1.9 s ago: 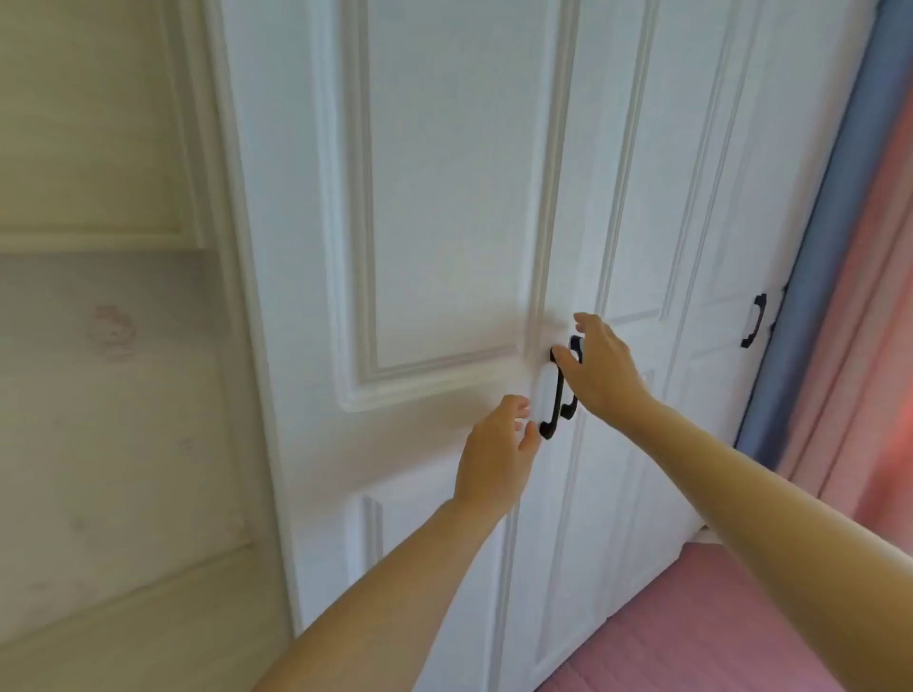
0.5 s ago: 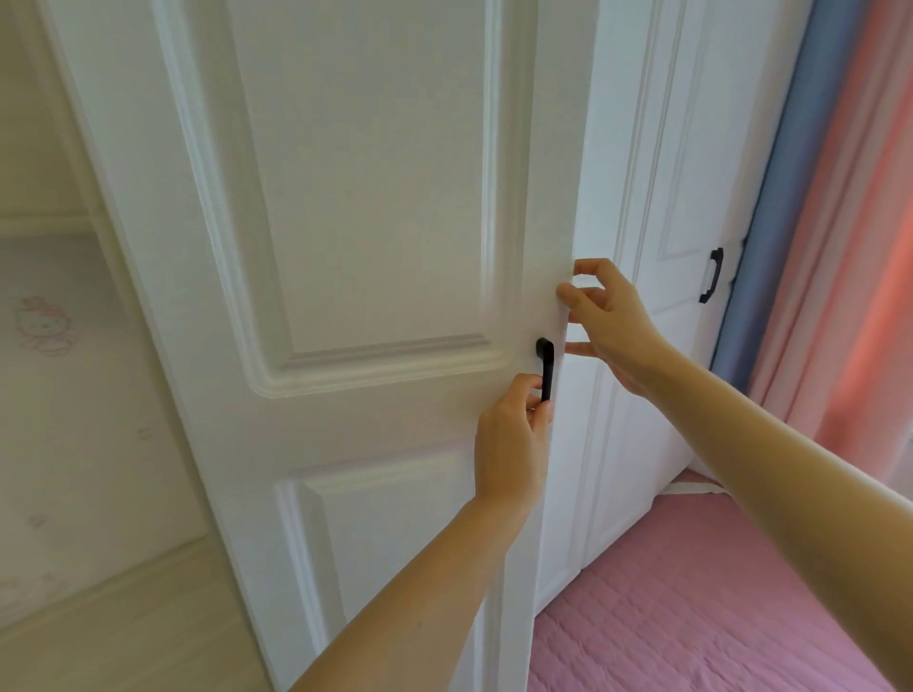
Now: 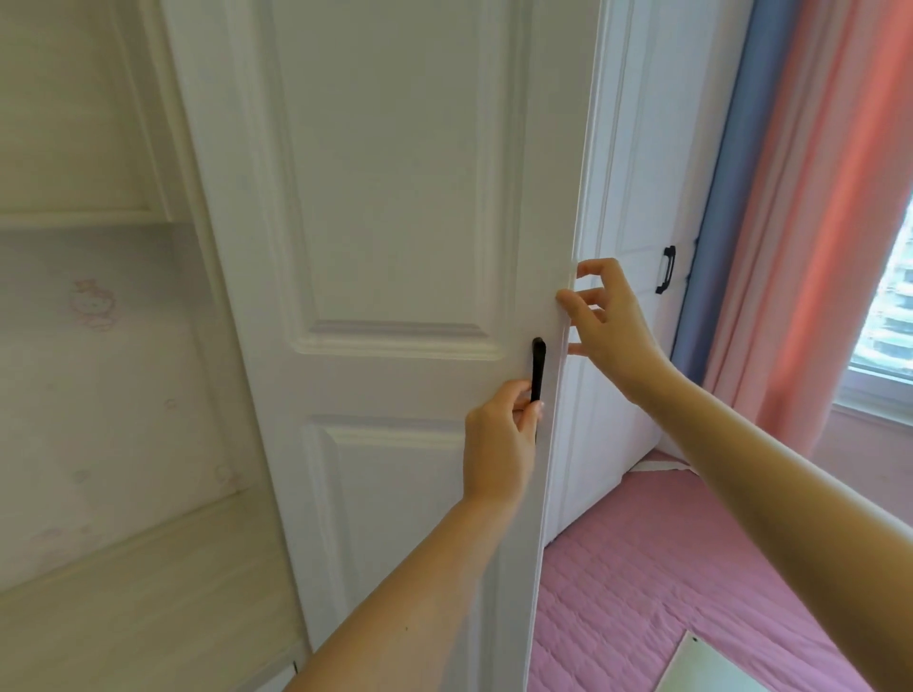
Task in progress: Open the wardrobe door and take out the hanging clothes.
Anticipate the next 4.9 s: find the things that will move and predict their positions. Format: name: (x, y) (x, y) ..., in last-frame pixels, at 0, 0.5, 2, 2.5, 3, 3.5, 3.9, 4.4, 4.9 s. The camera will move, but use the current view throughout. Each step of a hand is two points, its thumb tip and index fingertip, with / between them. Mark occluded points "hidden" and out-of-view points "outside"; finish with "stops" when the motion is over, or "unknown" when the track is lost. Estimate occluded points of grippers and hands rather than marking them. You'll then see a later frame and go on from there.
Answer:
white wardrobe door: (399, 342) (392, 375) (292, 458) (262, 478) (96, 348) stops
black drawstring shorts on blue hanger: hidden hidden (363, 571) (363, 571) (363, 571) (363, 571) (363, 571) (368, 419) (372, 403)
black garment on pink hanger: hidden hidden (393, 557) (393, 557) (393, 557) (393, 557) (393, 557) (383, 396) (388, 389)
left hand: (538, 400)/(536, 384) (505, 481)/(499, 444) outside/(228, 609) outside/(216, 636) (480, 543)/(462, 499) (379, 379)/(366, 361) (342, 347)/(317, 341) (325, 333)/(317, 329) (326, 308)/(314, 307)
right hand: (562, 287)/(572, 272) (556, 337)/(571, 310) (236, 533)/(249, 382) (432, 511)/(397, 440) (518, 458)/(495, 425) (433, 357)/(426, 353) (371, 331)/(374, 318) (369, 347)/(366, 324) (362, 323)/(351, 319)

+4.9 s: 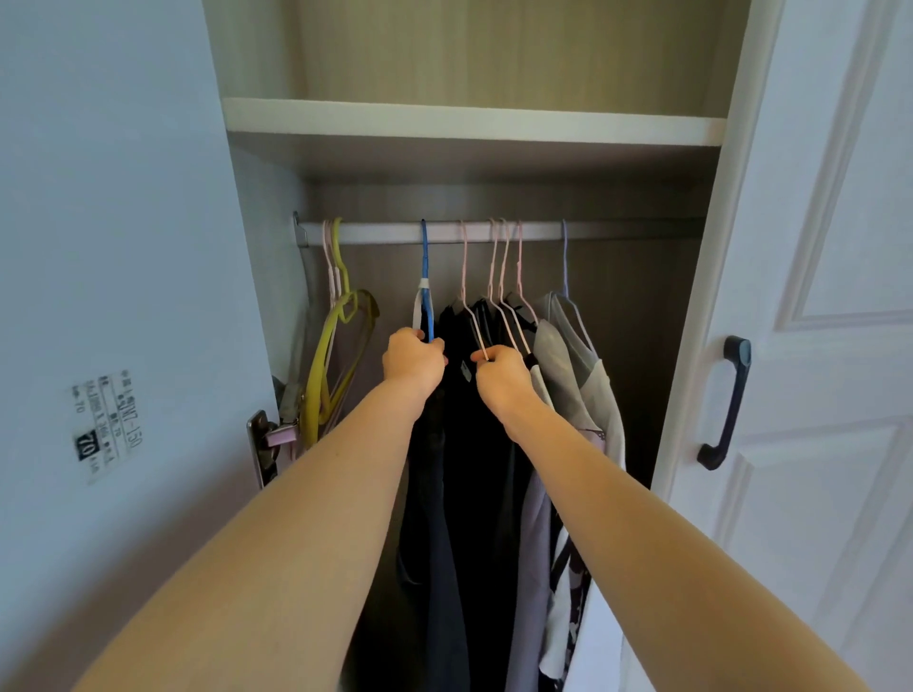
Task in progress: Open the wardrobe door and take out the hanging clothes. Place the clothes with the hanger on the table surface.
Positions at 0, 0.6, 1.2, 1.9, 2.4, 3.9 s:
black drawstring shorts on blue hanger: (432, 535) (422, 517) outside hidden hidden hidden
black garment on pink hanger: (481, 499) (480, 488) outside hidden hidden hidden
left hand: (438, 339)/(428, 335) (433, 302)/(446, 305) (464, 419)/(485, 408) unknown
right hand: (484, 368)/(474, 358) (488, 329)/(472, 326) (524, 411)/(500, 406) unknown

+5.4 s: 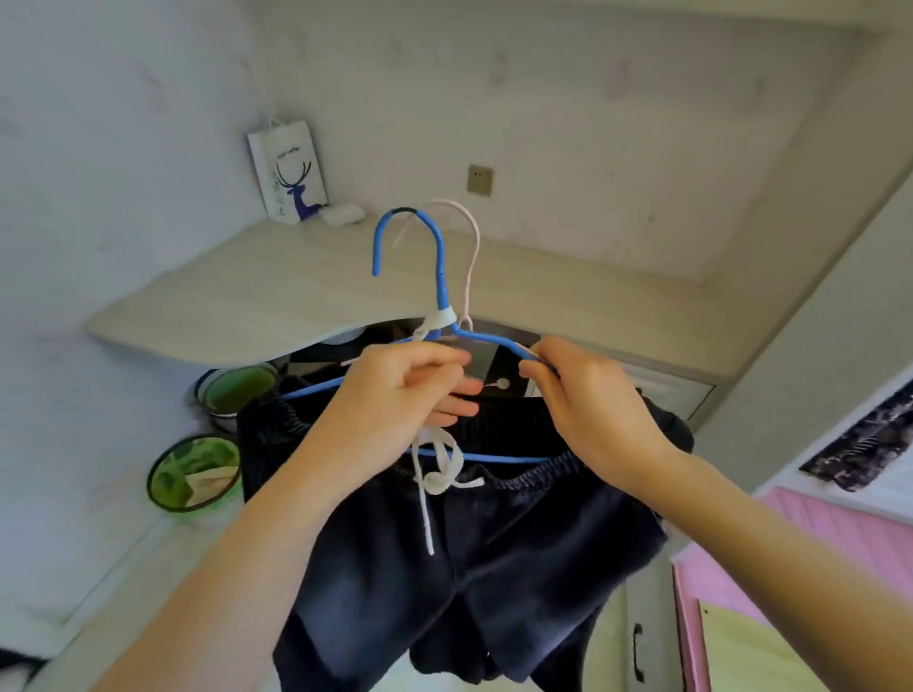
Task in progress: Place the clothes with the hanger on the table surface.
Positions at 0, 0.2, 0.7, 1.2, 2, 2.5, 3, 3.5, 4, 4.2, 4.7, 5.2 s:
black drawstring shorts on blue hanger: (456, 549) (395, 489) (363, 377) (355, 276) (241, 184) (230, 154) (268, 214) (289, 267) (295, 281) stops
black garment on pink hanger: (499, 421) (427, 361) (410, 430) (418, 298) hidden hidden hidden hidden hidden hidden hidden hidden
left hand: (456, 364)/(475, 349) (329, 311)/(339, 310) (293, 291)/(290, 296) (282, 200)/(274, 219) (182, 108)/(186, 110) (172, 85)/(177, 88) (222, 160)/(224, 161) (245, 224)/(249, 225) (243, 241)/(245, 243) stops
right hand: (520, 359)/(530, 374) (468, 326)/(474, 338) (423, 261)/(427, 270) (388, 177)/(389, 184) (277, 95)/(284, 108) (259, 72)/(266, 82) (283, 145)/(289, 154) (297, 211)/(303, 217) (314, 227)/(317, 227) (323, 235)/(327, 229) stops

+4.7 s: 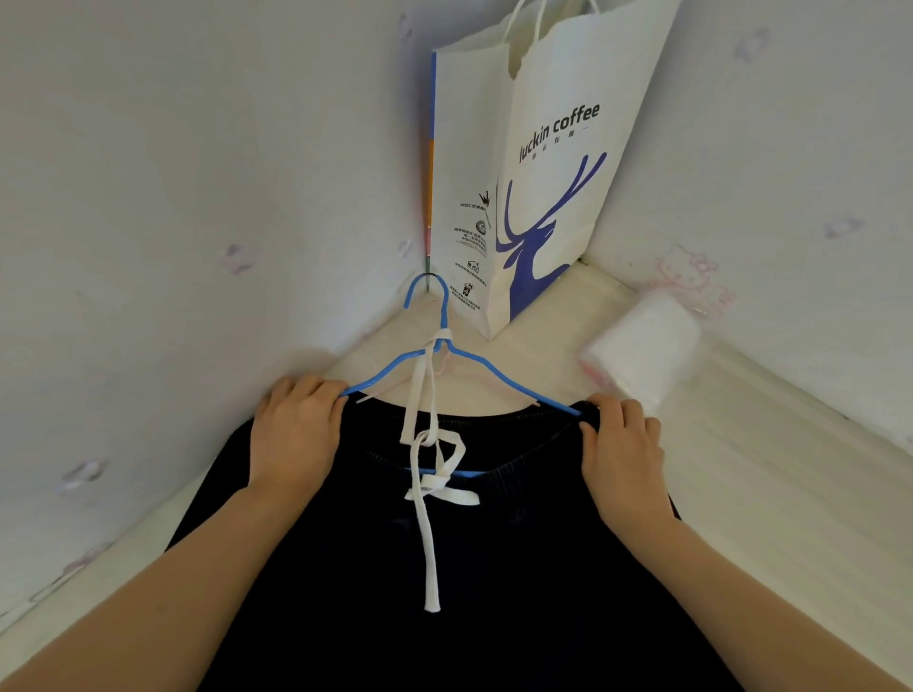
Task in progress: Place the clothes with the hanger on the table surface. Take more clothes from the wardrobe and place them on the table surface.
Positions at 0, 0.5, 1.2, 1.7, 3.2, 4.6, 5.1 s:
black drawstring shorts on blue hanger: (456, 585) (456, 613) outside outside hidden hidden hidden
left hand: (332, 404)/(332, 397) (347, 417)/(338, 385) outside/(429, 691) unknown
right hand: (587, 424)/(593, 409) (597, 434)/(600, 413) outside unknown

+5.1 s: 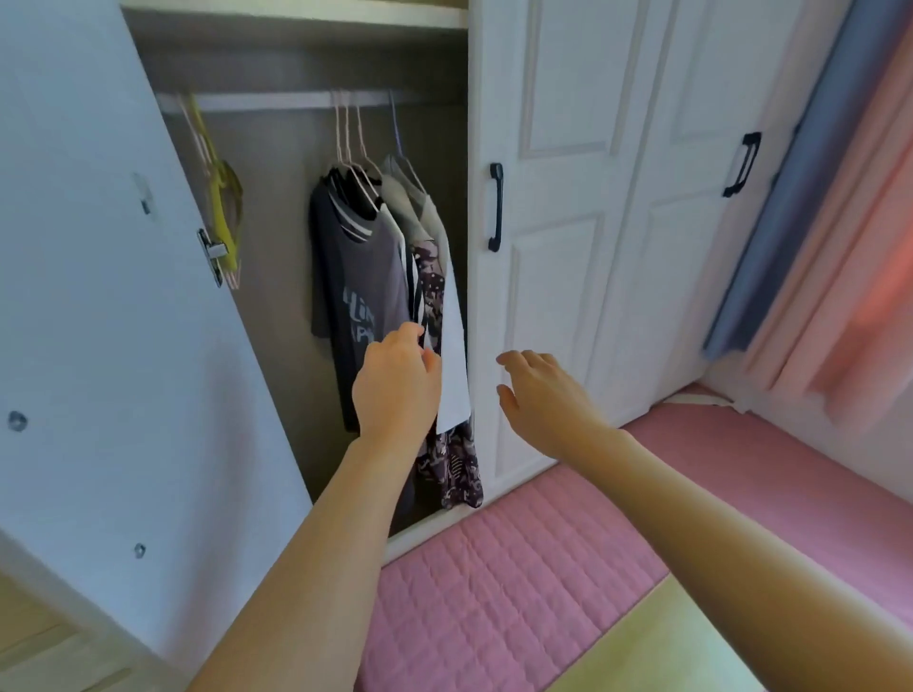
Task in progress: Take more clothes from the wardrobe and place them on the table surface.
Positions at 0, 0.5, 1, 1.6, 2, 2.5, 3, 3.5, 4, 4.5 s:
purple printed T-shirt on pink hanger: (364, 300) (364, 300) (364, 300) (371, 294) (371, 284) (368, 275) (395, 304) (440, 452) outside hidden
white black-striped top on pink hanger: (412, 285) (412, 285) (412, 285) (404, 277) (404, 271) (401, 256) (436, 286) (516, 413) outside hidden
left hand: (427, 343)/(419, 323) (386, 238)/(375, 233) (387, 210)/(368, 214) (361, 209)/(346, 194) (346, 190)/(345, 176) (341, 175)/(341, 157) (378, 208)/(372, 188) (428, 309)/(417, 280) (538, 492)/(534, 455) outside
right hand: (504, 381)/(501, 356) (441, 247)/(440, 243) (398, 218)/(397, 212) (386, 220)/(388, 206) (378, 205)/(371, 201) (373, 174)/(363, 173) (397, 190)/(388, 189) (457, 266)/(442, 273) (587, 530)/(559, 555) outside

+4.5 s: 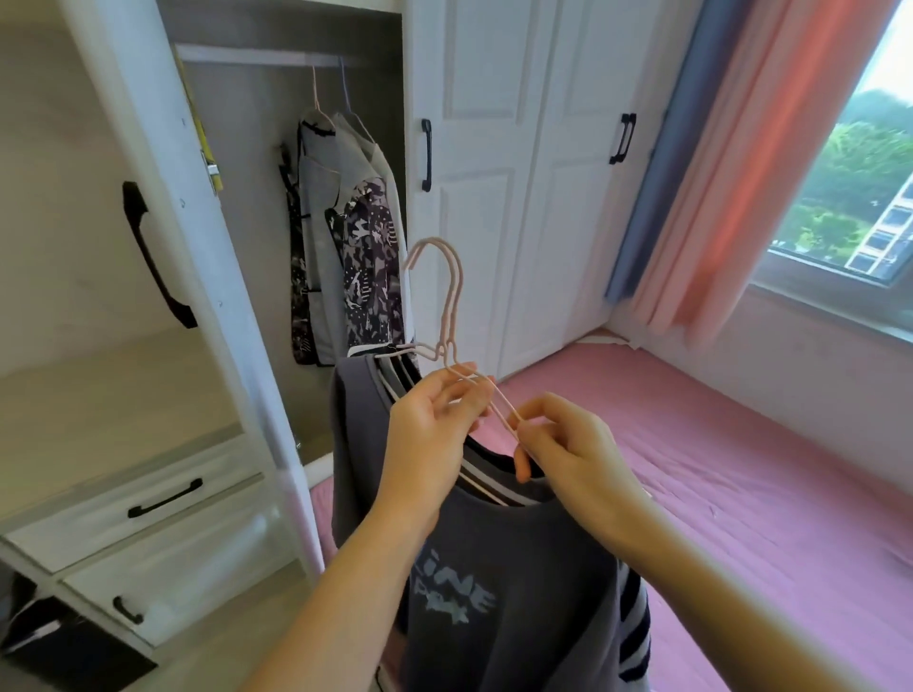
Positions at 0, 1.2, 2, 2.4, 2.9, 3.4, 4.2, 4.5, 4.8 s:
purple printed T-shirt on pink hanger: (485, 592) outside outside outside outside outside outside outside outside
white black-striped top on pink hanger: (632, 621) outside outside outside outside outside outside outside outside
left hand: (486, 382)/(484, 368) outside/(136, 674) unknown
right hand: (524, 420)/(506, 434) outside unknown

